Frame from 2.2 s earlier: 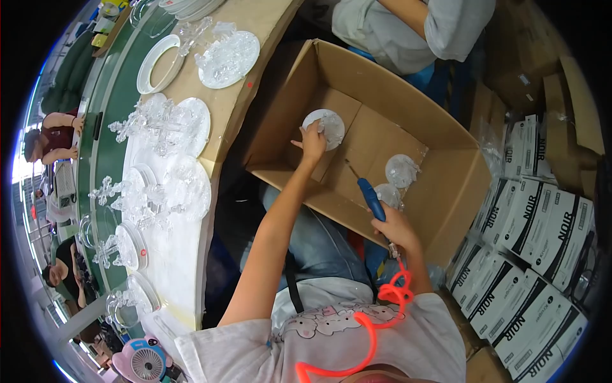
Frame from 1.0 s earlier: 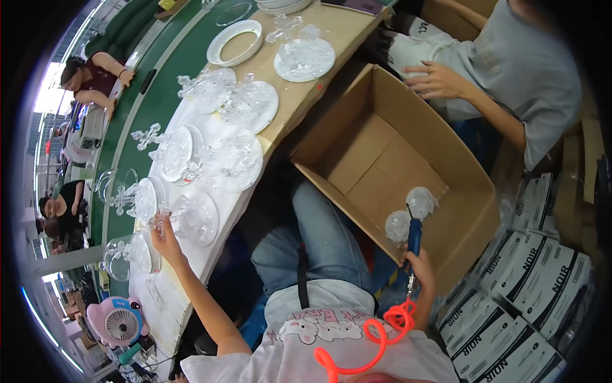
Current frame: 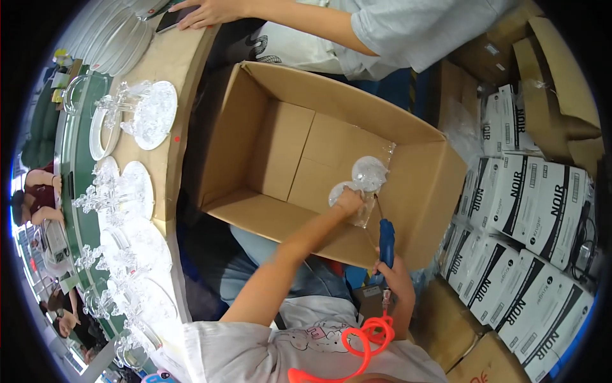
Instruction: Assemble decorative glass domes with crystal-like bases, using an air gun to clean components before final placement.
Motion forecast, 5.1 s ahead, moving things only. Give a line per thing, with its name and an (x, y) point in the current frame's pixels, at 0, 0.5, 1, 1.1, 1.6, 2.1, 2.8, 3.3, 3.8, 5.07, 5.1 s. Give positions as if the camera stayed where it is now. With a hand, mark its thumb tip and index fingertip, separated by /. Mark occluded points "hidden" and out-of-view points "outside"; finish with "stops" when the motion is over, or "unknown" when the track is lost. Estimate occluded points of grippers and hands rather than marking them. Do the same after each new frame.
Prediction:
blue air gun with orange coiled hose: (386, 243) (315, 201) (316, 205) (314, 205) (318, 195) (318, 205) (320, 201) (287, 226) (235, 264) hidden hidden
crystal ornament on round disc: (345, 196) (274, 159) (276, 141) (271, 137) (268, 142) (272, 156) (225, 219) (176, 262) (177, 225) (171, 343) (171, 341)
left hand: (354, 203)/(356, 199) (269, 150)/(266, 148) (267, 141)/(264, 137) (262, 138)/(258, 135) (261, 141)/(256, 136) (268, 153)/(265, 144) (213, 240)/(200, 225) (168, 265)/(149, 261) (145, 219)/(136, 212) (159, 351)/(154, 350) (159, 348)/(153, 348)
right hand: (378, 262)/(376, 250) (321, 223)/(324, 216) (323, 228)/(329, 219) (324, 225)/(328, 215) (325, 215)/(328, 204) (328, 224)/(327, 211) (303, 182)/(307, 191) (247, 240)/(225, 199) (271, 156)/(278, 148) (255, 203)/(241, 173) (258, 224)/(246, 194)

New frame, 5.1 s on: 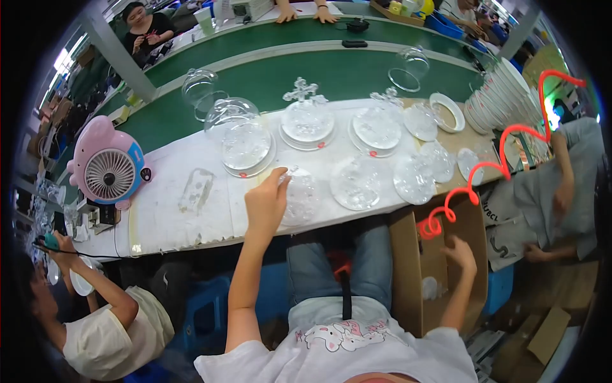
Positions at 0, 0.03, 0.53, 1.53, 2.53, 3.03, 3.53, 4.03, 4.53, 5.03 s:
assembled glass dome with ornament and white base: (242, 140) (242, 140) (242, 140) (176, 173) stops
clear glass dome with knob: (201, 90) (201, 90) (201, 90) (196, 102) (323, 17) (323, 64) (314, 97) (307, 103) (305, 105) (302, 106)
left hand: (284, 180)/(280, 171) (285, 179)/(281, 169) (255, 173)/(204, 156) (200, 196)/(156, 194) (259, 136)/(252, 118) (308, 150)/(283, 104) (308, 149)/(281, 102) (307, 149)/(285, 106) stops
right hand: (441, 242)/(449, 228) (440, 250)/(446, 236) (306, 151)/(301, 133) (175, 90)/(176, 79) outside (317, 21)/(326, 20) (300, 59)/(314, 56) (293, 66)/(309, 58) (296, 68)/(314, 60) (298, 69)/(315, 64)

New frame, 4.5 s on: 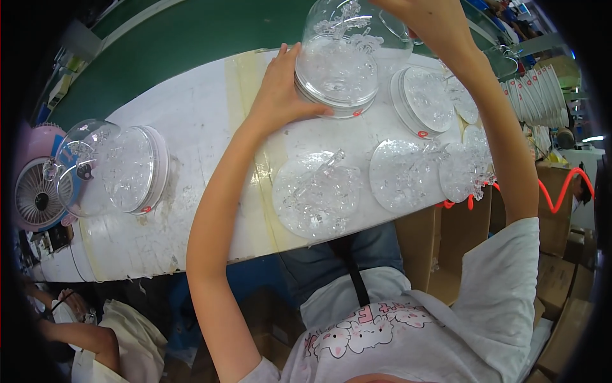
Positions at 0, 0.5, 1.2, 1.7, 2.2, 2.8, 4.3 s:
crystal cross ornament on white base: (338, 78) (338, 78) (338, 78) (338, 78) (340, 74) (265, 81) (303, 70)
clear glass dome with knob: (352, 48) (355, 50) (374, 54) (382, 52) (406, 50) (259, 46) (251, 45)
clear glass dome with knob: (446, 24) (446, 24) (446, 24) (446, 24) (446, 24) (446, 24) (495, 43)
left hand: (329, 114)/(298, 46) (329, 114)/(299, 49) (328, 115)/(304, 47) (329, 114)/(306, 45) (332, 114)/(312, 51) (263, 122)/(228, 61) (395, 81)/(391, 42)
right hand: outside outside outside outside outside (309, 77)/(292, 72) unknown

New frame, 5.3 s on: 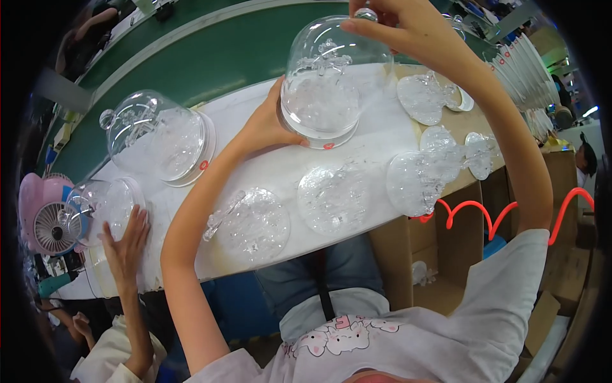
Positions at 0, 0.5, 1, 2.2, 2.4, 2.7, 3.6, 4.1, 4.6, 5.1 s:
clear glass dome with knob: (335, 73) (319, 83) (320, 84) (321, 85) (319, 85) (321, 85) (322, 84) (317, 84) stops
right hand: (354, 21)/(369, 14) (325, 33)/(350, 25) (322, 38)/(345, 26) (324, 39)/(350, 27) (325, 38)/(351, 27) (328, 36)/(353, 26) (325, 38)/(348, 26) (315, 36)/(335, 22) (327, 43)/(342, 27) (323, 42)/(337, 28)

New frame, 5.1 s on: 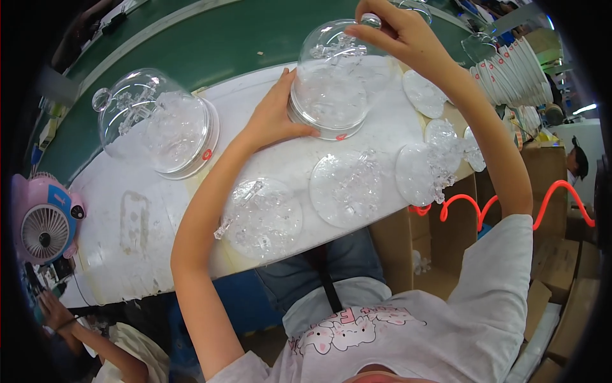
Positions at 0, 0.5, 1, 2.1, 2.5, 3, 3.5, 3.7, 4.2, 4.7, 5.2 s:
crystal cross ornament on white base: (180, 135) (180, 135) (180, 135) (109, 212) (104, 217) stops
crystal cross ornament on white base: (331, 101) (331, 101) (306, 97) (145, 160) stops
clear glass dome with knob: (151, 119) (151, 119) (151, 119) (86, 211) (78, 221) stops
clear glass dome with knob: (343, 72) (338, 74) (312, 68) (119, 148) (113, 149) stops
white ring base: hidden (455, 81) (455, 81) (455, 81) (455, 81) (476, 54) (277, 27) (241, 78) (233, 127) (231, 125) (242, 140)
crystal cross ornament on round disc: (425, 95) (425, 95) (425, 95) (425, 95) (425, 95) (425, 95) (425, 95) (425, 95) (395, 97) (314, 82) (234, 118)
left hand: (318, 135)/(299, 72) (299, 129)/(285, 78) (177, 181)/(124, 148) (118, 243)/(93, 231) (131, 293)/(122, 281) (97, 242)/(93, 222) (279, 92)/(253, 35) (223, 128)/(245, 93) (204, 172)/(218, 122) (235, 167)/(188, 115) (231, 173)/(197, 110)
right hand: (356, 31)/(367, 19) (385, 96)/(381, 33) (346, 120)/(328, 57) (185, 150)/(160, 110) (460, 78)/(454, 67) (473, 62)/(472, 56) (325, 56)/(295, 38) (434, 84)/(421, 55) (407, 76)/(399, 62) (343, 34)/(342, 29) (228, 54)/(228, 49)

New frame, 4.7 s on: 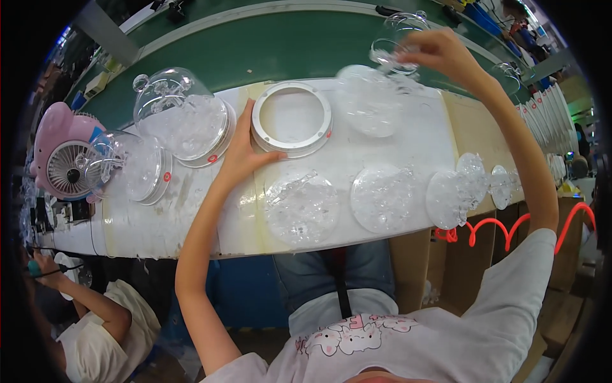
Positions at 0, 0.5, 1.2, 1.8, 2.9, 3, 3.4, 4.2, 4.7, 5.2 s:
clear glass dome with knob: (400, 38) (400, 38) (400, 38) (400, 38) (400, 38) (400, 38) (357, 34) (265, 84) (267, 107) (274, 107)
white ring base: (292, 119) (299, 133) stops
crystal cross ornament on round disc: (371, 98) (299, 111) (302, 116) stops
left hand: (286, 156)/(253, 100) (282, 161)/(262, 98) (291, 165)/(265, 101) (288, 166)/(265, 100) (289, 165)/(270, 104) (287, 166)/(268, 105) (289, 167)/(267, 105) (292, 163)/(254, 96) (291, 165)/(269, 104) (291, 166)/(267, 102)
right hand: (402, 61)/(402, 56) (308, 56)/(307, 51) (290, 75)/(294, 69) (286, 77)/(288, 71) (285, 86)/(284, 78) (286, 88)/(281, 79) (355, 2)/outside (300, 21)/(305, 10) (295, 65)/(294, 48) (297, 67)/(296, 47)

